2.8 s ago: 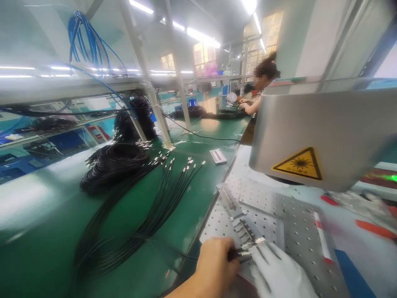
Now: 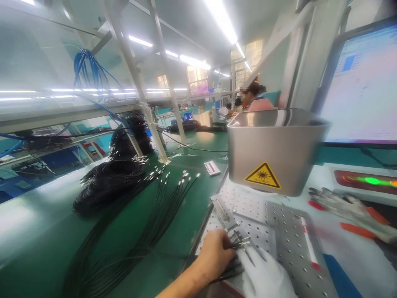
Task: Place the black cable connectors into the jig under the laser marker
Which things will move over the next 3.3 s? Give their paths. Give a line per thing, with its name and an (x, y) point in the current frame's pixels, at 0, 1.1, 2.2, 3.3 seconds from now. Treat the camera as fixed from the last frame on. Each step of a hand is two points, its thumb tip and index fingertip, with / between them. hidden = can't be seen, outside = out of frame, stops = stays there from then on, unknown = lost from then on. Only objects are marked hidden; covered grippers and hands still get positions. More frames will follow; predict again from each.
left hand: (229, 254)/(230, 251) (225, 239)/(227, 246) (228, 252)/(229, 252) (216, 253)/(220, 249)
right hand: (254, 272)/(238, 252) (251, 267)/(235, 247) (248, 256)/(232, 245) (252, 263)/(233, 243)

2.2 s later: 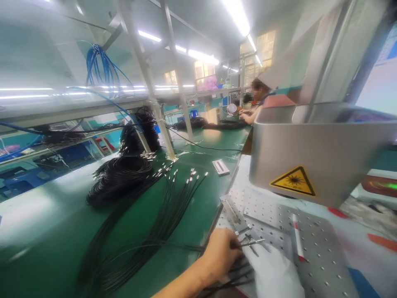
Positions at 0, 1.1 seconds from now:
left hand: (239, 254)/(240, 254) (225, 254)/(230, 250)
right hand: (259, 260)/(242, 246) (263, 267)/(242, 244)

